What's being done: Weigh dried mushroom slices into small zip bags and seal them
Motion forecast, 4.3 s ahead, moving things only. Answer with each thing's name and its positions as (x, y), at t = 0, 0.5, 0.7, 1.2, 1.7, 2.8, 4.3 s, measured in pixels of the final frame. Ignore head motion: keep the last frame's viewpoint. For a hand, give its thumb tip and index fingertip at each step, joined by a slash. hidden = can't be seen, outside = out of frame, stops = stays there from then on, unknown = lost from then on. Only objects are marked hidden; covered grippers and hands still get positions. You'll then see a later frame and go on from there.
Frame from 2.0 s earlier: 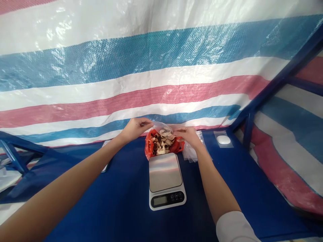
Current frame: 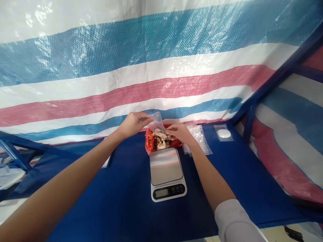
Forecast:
small clear zip bag: (157, 124) (158, 124) (160, 123) (159, 127) (158, 125) (155, 144) (167, 155)
left hand: (155, 120)/(153, 123) (153, 121)/(151, 123) (155, 121)/(153, 124) (156, 123)/(154, 126) (154, 123)/(153, 126) (147, 145)/(149, 139) (168, 155)/(169, 151)
right hand: (165, 131)/(165, 133) (166, 130)/(165, 131) (170, 130)/(170, 129) (167, 135)/(168, 135) (165, 132)/(166, 133) (167, 139)/(166, 139) (182, 147)/(182, 140)

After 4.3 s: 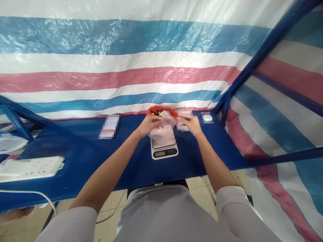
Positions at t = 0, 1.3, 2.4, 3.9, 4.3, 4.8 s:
small clear zip bag: (164, 126) (186, 119) stops
left hand: (166, 122)/(166, 122) (191, 132)/(190, 127) (188, 129)/(187, 126) (174, 127)/(173, 122) (142, 132)/(142, 127) (142, 138)/(140, 130)
right hand: (176, 118)/(176, 116) (188, 110)/(187, 111) (184, 118)/(181, 117) (185, 124)/(182, 121) (177, 133)/(175, 129) (176, 134)/(174, 130)

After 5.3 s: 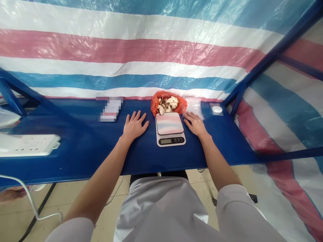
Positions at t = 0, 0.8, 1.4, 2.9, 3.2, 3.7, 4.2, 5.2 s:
small clear zip bag: (194, 108) (194, 108) (194, 108) (191, 108) (191, 105) (171, 111) (168, 109) (146, 117)
left hand: (148, 122)/(145, 114) (147, 122)/(145, 113) (144, 117)/(144, 112) (146, 114)/(146, 110) (151, 112)/(153, 108) (168, 105)/(166, 104) (158, 102)/(154, 98) (150, 103)/(150, 103)
right hand: (185, 121)/(182, 115) (184, 121)/(182, 114) (190, 114)/(187, 110) (193, 106)/(191, 105) (193, 103)/(191, 102) (177, 103)/(173, 104) (173, 102)/(170, 101) (157, 102)/(157, 103)

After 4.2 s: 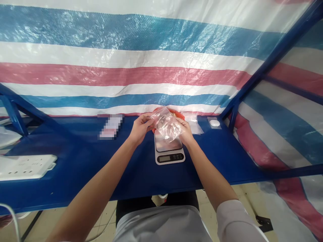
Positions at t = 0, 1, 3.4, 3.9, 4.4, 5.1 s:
small clear zip bag: (167, 126) (145, 133) (156, 122) (153, 127) stops
left hand: (157, 120)/(154, 116) (149, 121)/(149, 120) (162, 128)/(156, 114) (163, 130)/(156, 115) stops
right hand: (172, 119)/(169, 118) (156, 119)/(156, 120) (162, 117)/(160, 118) unknown

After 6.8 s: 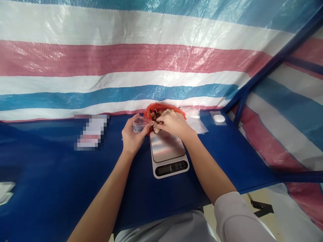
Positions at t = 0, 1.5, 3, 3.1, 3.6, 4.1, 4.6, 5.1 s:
small clear zip bag: (140, 126) (146, 126) (149, 133) (150, 133) (149, 131) (152, 130) (148, 126) (147, 127)
dried mushroom slice: hidden (160, 116) (152, 131) (151, 132) hidden hidden hidden hidden
left hand: (150, 124)/(140, 115) (157, 127)/(150, 114) (162, 135)/(157, 121) (161, 135)/(157, 120) (159, 132)/(153, 117) (162, 134)/(154, 115) (157, 127)/(152, 115) (155, 130)/(150, 117)
right hand: (157, 125)/(159, 126) (165, 116)/(160, 114) (159, 129)/(159, 135) (159, 129)/(159, 136) (159, 125)/(157, 126) (159, 124)/(159, 129) (163, 118)/(160, 120) (162, 123)/(164, 122)

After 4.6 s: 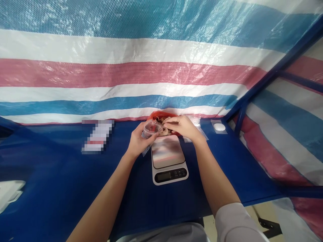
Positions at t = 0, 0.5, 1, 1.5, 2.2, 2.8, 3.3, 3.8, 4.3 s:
small clear zip bag: (151, 132) (150, 133) (150, 134) (150, 134) (150, 134) (150, 136) (149, 137) (153, 136) (161, 141)
dried mushroom slice: hidden hidden hidden hidden (161, 123) (151, 135) hidden hidden hidden
left hand: (159, 134)/(154, 122) (157, 136)/(152, 124) (157, 136)/(154, 125) (157, 137)/(153, 125) (158, 138)/(155, 127) (160, 139)/(157, 127) (159, 139)/(157, 128) (161, 140)/(157, 127) (156, 146)/(153, 131)
right hand: (165, 125)/(162, 127) (164, 129)/(166, 129) (163, 129)/(165, 129) (166, 126)/(163, 128) (166, 120)/(165, 119) (157, 131)/(155, 134) (153, 134)/(150, 136) unknown

